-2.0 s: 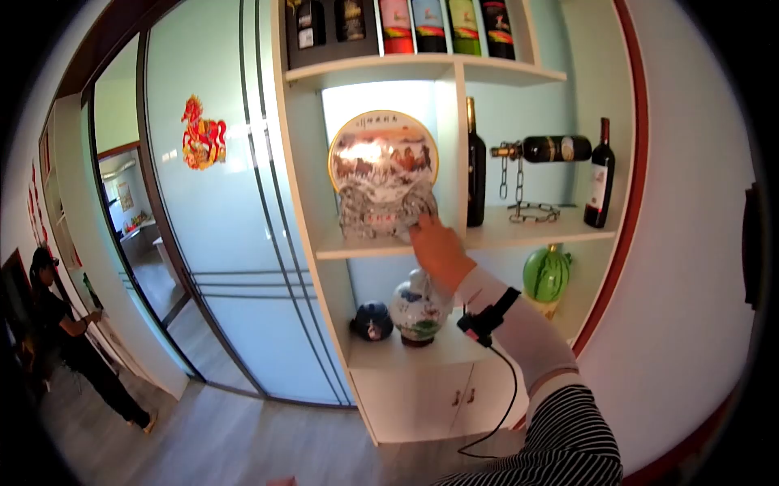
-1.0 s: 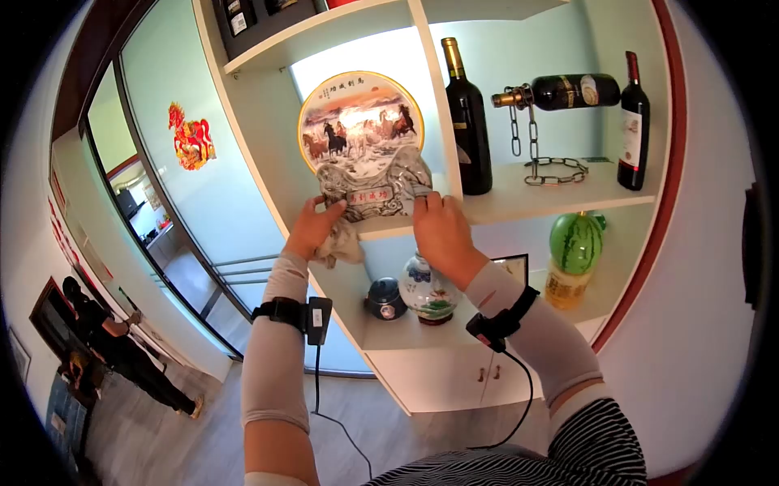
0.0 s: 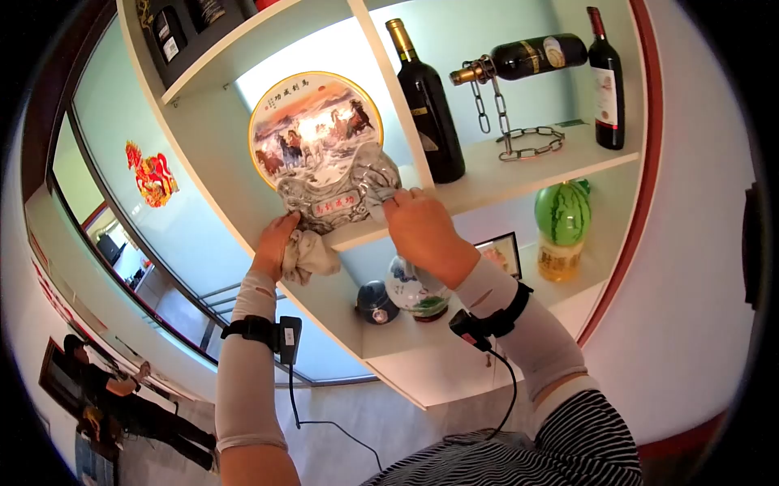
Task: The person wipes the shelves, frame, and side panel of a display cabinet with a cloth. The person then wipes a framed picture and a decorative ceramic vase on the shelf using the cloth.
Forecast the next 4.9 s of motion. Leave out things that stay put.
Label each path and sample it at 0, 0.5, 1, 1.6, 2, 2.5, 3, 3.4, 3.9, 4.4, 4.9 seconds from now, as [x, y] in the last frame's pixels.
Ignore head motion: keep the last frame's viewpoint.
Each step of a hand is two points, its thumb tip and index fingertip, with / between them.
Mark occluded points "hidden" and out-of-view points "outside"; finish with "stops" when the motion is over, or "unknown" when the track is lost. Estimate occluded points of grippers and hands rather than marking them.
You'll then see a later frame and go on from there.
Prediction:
blue-gray cloth: [379, 200] [391, 218] [420, 215] outside [378, 17] [235, 100] [208, 134] [292, 74] [470, 24] [502, 11] outside
right hand: [401, 223]/[397, 214] [414, 240]/[408, 227] [428, 220]/[416, 199] outside outside [189, 82]/[191, 71] [171, 105]/[171, 102] [246, 35]/[245, 31] outside outside outside

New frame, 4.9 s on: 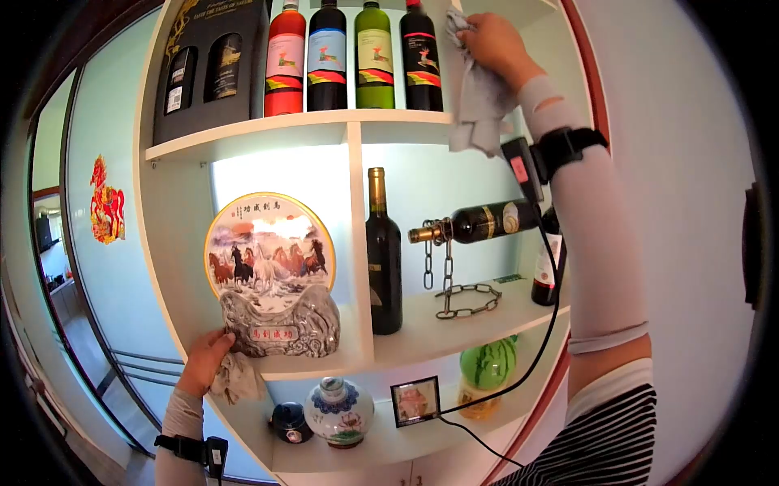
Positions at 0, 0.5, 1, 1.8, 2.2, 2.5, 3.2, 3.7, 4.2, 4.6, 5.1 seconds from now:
blue-gray cloth: [477, 95] [467, 42] [514, 136] [470, 458] outside outside outside outside outside outside outside
beige cloth: [235, 378] [240, 380] [238, 379] [244, 377] [247, 377] [243, 383] outside outside outside outside outside
left hand: [231, 335]/[237, 333] [230, 336]/[229, 329] [230, 337]/[232, 332] [233, 335]/[240, 331] [235, 334]/[240, 329] [227, 345]/[218, 325] outside outside outside outside outside
right hand: [462, 30]/[467, 20] outside [475, 75]/[470, 62] [466, 417]/[463, 401] outside outside outside/[488, 485] outside outside/[536, 482] outside/[545, 478] outside/[519, 485]

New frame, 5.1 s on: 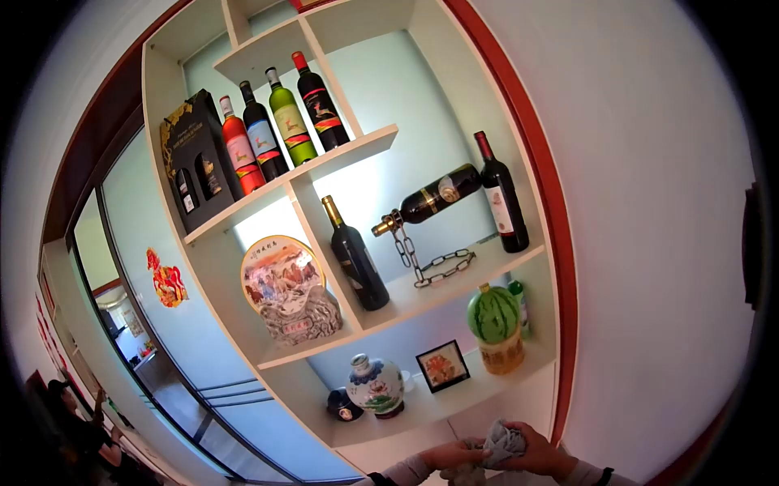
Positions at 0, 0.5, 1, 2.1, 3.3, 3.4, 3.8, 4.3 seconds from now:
blue-gray cloth: [503, 443] [496, 420] [571, 218] [499, 87] [461, 24] [467, 35] [500, 94] [552, 253]
beige cloth: [463, 473] [442, 465] [429, 350] [397, 299] [400, 304] [399, 304] [402, 303] [406, 302]
left hand: [488, 448]/[499, 448] [463, 439]/[479, 434] [441, 339]/[433, 323] [421, 309]/[407, 311] stops
right hand: [497, 465]/[504, 429] [503, 430]/[506, 407] [574, 237]/[578, 210] [504, 94]/[503, 89] [469, 18]/[459, 12] [477, 32]/[468, 27] [513, 97]/[501, 82] [561, 265]/[553, 245]

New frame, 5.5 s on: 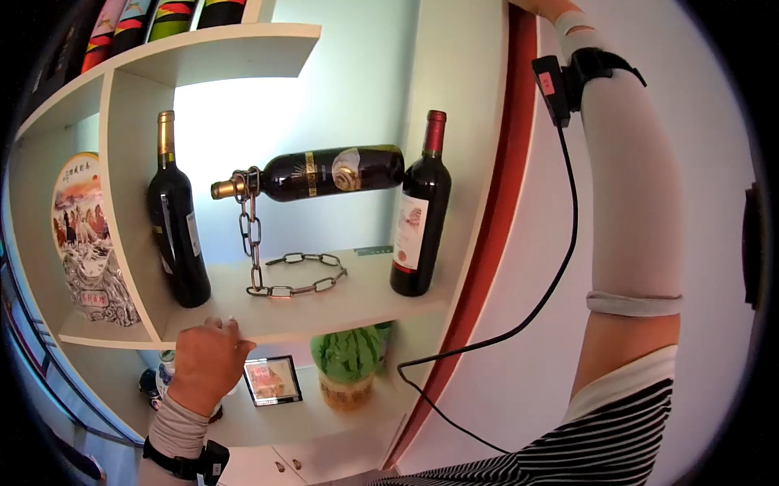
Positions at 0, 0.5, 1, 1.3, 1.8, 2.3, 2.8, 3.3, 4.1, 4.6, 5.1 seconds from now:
blue-gray cloth: hidden [527, 46] [495, 246] [454, 357] [467, 314] [507, 110] [505, 15] outside outside [510, 91] [455, 331]
left hand: [250, 349]/[230, 336] [247, 347]/[232, 339] [248, 347]/[232, 339] [250, 347]/[232, 341] [249, 353]/[231, 339] [254, 362]/[230, 342] [253, 365]/[229, 343] [253, 360]/[234, 334] stops
right hand: outside [530, 57]/[535, 58] [490, 267]/[510, 238] [447, 371]/[467, 347] [459, 329]/[480, 300] [511, 119]/[518, 83] outside outside outside [524, 81]/[527, 77] [459, 333]/[476, 310]

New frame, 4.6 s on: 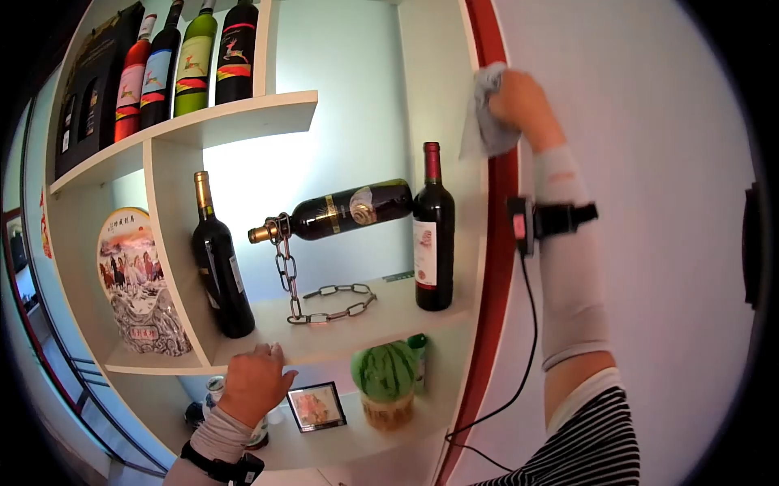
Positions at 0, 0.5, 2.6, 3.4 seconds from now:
blue-gray cloth: [489, 109] [481, 339] hidden [444, 373]
right hand: [499, 97]/[501, 92] [485, 339]/[498, 316] unknown

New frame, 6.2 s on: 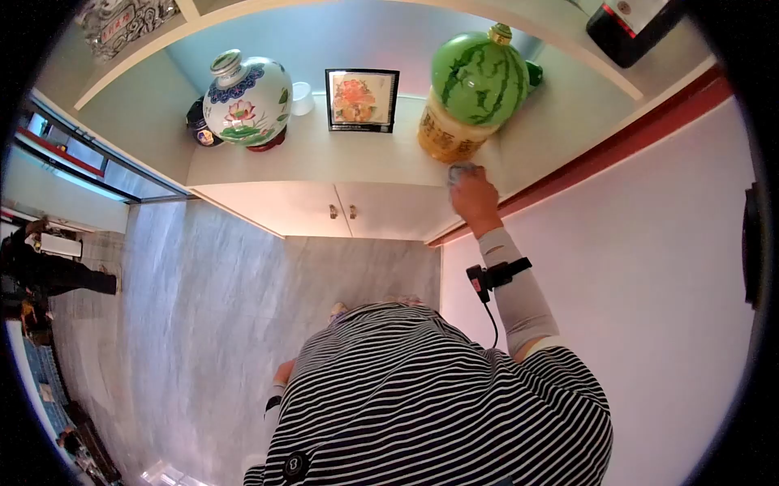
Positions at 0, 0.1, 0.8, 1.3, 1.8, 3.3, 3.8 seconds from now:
blue-gray cloth: [459, 175] [465, 172] [407, 171] [443, 177] [401, 120] [328, 89] [347, 130]
beige cloth: hidden hidden [265, 367] [272, 243] [326, 166] [331, 157] [335, 157]
right hand: [454, 187]/[461, 178] [456, 183]/[463, 176] [405, 186]/[412, 176] [439, 189]/[452, 176] [409, 140]/[409, 131] [334, 98]/[334, 86] [356, 145]/[359, 130]

